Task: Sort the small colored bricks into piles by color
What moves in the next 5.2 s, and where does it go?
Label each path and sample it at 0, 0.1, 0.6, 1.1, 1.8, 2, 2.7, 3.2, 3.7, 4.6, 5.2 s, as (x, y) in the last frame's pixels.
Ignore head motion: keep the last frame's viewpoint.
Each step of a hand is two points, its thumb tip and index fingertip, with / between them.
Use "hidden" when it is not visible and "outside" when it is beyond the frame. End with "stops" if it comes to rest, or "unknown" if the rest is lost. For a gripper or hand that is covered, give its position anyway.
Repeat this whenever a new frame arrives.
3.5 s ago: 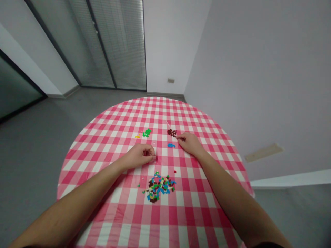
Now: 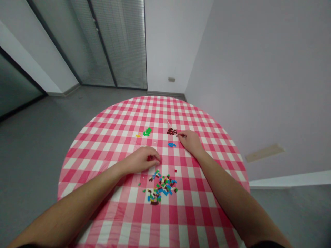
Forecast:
pile of mixed colored bricks: (161, 187) (161, 187) (161, 187) (162, 186) (160, 182) (158, 179) (159, 164) stops
small blue brick: hidden hidden hidden hidden hidden hidden hidden hidden hidden (161, 168) (177, 144)
left hand: (158, 161)/(161, 163) (157, 161)/(161, 164) (158, 162)/(159, 165) (141, 216)/(144, 214) (154, 181)/(156, 184) (141, 193)/(142, 194) (145, 195)/(139, 195) (156, 174)/(155, 178) (156, 184)/(159, 189) (156, 159)/(156, 163) (155, 157)/(154, 162)
right hand: (179, 136)/(177, 135) (180, 137)/(177, 136) (178, 137)/(177, 137) (174, 143)/(173, 146) (169, 176)/(162, 175) (181, 215)/(162, 210) (167, 150)/(170, 153) (163, 152)/(165, 154) (164, 162)/(163, 164) (163, 169)/(159, 171) (180, 144)/(177, 144)

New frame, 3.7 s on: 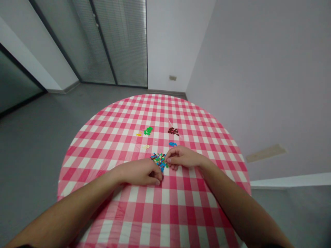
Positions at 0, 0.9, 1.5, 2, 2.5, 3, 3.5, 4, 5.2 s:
small blue brick: hidden (162, 169) (179, 144) (179, 145) (177, 145) (177, 145) (177, 145) hidden hidden
small blue brick: hidden hidden hidden hidden hidden (160, 172) (160, 174) (178, 145) (178, 145)
left hand: (158, 185)/(161, 189) (158, 159)/(158, 163) (157, 157)/(156, 162) (152, 159)/(153, 163) (146, 162)/(148, 165) (148, 161)/(150, 164) (150, 163)/(151, 166) (152, 161)/(152, 165) (153, 160)/(155, 161)
right hand: (166, 162)/(164, 164) (165, 169)/(160, 171) (182, 144)/(179, 144) (182, 145)/(182, 149) (167, 164)/(164, 167) (164, 172)/(160, 173) (164, 174)/(160, 178) (181, 146)/(179, 147) (181, 146)/(182, 149)

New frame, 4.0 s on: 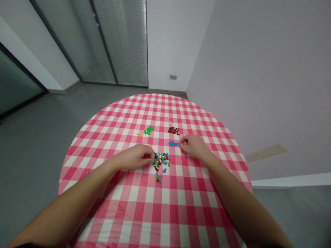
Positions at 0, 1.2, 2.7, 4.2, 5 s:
small blue brick: hidden hidden hidden (163, 156) (180, 145)
left hand: (151, 160)/(152, 164) (153, 159)/(155, 161) (152, 166)/(155, 170) (161, 155)/(164, 158) (151, 147)/(155, 148)
right hand: (181, 145)/(179, 147) (181, 145)/(182, 148) (184, 146)/(182, 147) (164, 155)/(164, 157) (181, 144)/(180, 146)

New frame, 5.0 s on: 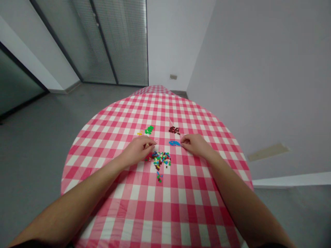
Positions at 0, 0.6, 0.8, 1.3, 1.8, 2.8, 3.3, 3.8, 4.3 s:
small blue brick: hidden hidden hidden (169, 162) (171, 153) (184, 144) hidden hidden hidden
small blue brick: hidden hidden hidden hidden hidden (154, 150) (157, 151) (161, 152) (162, 155)
left hand: (153, 146)/(157, 147) (152, 155)/(155, 159) (153, 155)/(155, 159) (153, 156)/(153, 159) (152, 155)/(152, 159) (153, 152)/(156, 151) (157, 153)/(158, 151) (160, 154)/(155, 152) (158, 156)/(156, 159)
right hand: (182, 143)/(181, 145) (177, 147)/(174, 149) (169, 160)/(167, 163) (170, 165)/(167, 165) (173, 155)/(169, 155) (185, 145)/(183, 146) (173, 146)/(170, 147) (163, 154)/(160, 154) (164, 157)/(161, 159)

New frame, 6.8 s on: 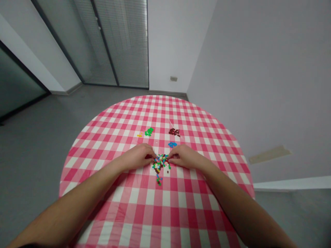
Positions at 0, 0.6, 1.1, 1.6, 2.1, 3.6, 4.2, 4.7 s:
small blue brick: (167, 158) (171, 155) (184, 141) (184, 147) hidden hidden hidden hidden
small brown brick: hidden hidden hidden (155, 154) (156, 149) (181, 136) hidden hidden
left hand: (154, 159)/(156, 163) (154, 161)/(152, 163) (153, 160)/(152, 163) (154, 154)/(152, 157) (155, 150)/(154, 152) (149, 158)/(153, 162) (155, 164)/(158, 169) (153, 161)/(157, 168)
right hand: (171, 160)/(168, 162) (172, 155)/(173, 158) (186, 142)/(184, 143) (186, 147)/(186, 151) (176, 146)/(174, 148) (182, 138)/(179, 137) (171, 159)/(166, 161) (171, 162)/(167, 165)

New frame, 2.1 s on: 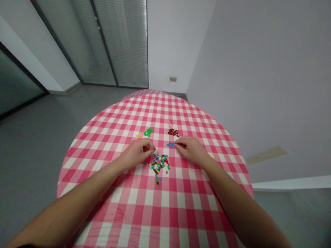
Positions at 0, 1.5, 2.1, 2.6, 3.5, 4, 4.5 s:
small brown brick: (155, 149) (180, 136) hidden hidden hidden hidden hidden
small brown brick: hidden hidden hidden (167, 163) (179, 135) stops
left hand: (153, 150)/(153, 152) (148, 158)/(152, 162) (154, 164)/(157, 169) (152, 161)/(156, 168) (152, 162)/(155, 167) (155, 159)/(152, 165) (154, 148)/(152, 154)
right hand: (174, 146)/(173, 148) (180, 138)/(177, 137) (170, 159)/(165, 162) (170, 162)/(166, 165) (181, 139)/(178, 135) (183, 136)/(181, 135) (180, 137)/(177, 136)

